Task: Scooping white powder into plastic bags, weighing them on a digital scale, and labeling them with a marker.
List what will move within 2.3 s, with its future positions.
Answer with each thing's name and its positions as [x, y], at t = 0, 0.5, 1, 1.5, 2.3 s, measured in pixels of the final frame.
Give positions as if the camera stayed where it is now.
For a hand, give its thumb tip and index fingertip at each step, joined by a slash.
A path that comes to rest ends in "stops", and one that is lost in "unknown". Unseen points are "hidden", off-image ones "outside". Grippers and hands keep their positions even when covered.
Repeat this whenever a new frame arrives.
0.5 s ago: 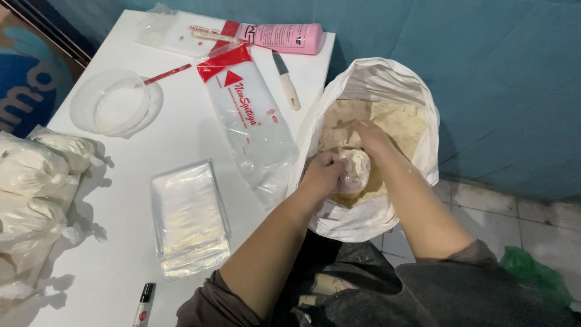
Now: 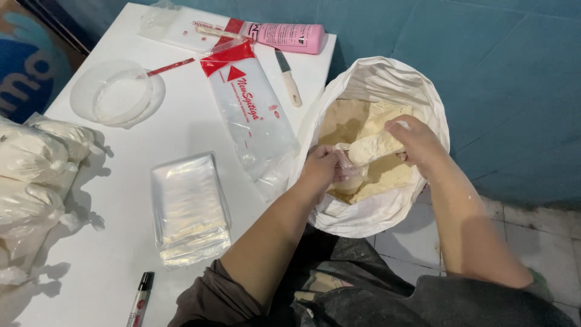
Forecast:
powder-coated white scoop: [374, 145] [371, 139] [349, 111] [356, 133] [357, 147]
right hand: [388, 124]/[387, 124] [371, 128]/[373, 116] [341, 117]/[345, 108] [374, 113]/[372, 116] [353, 145]/[362, 133]

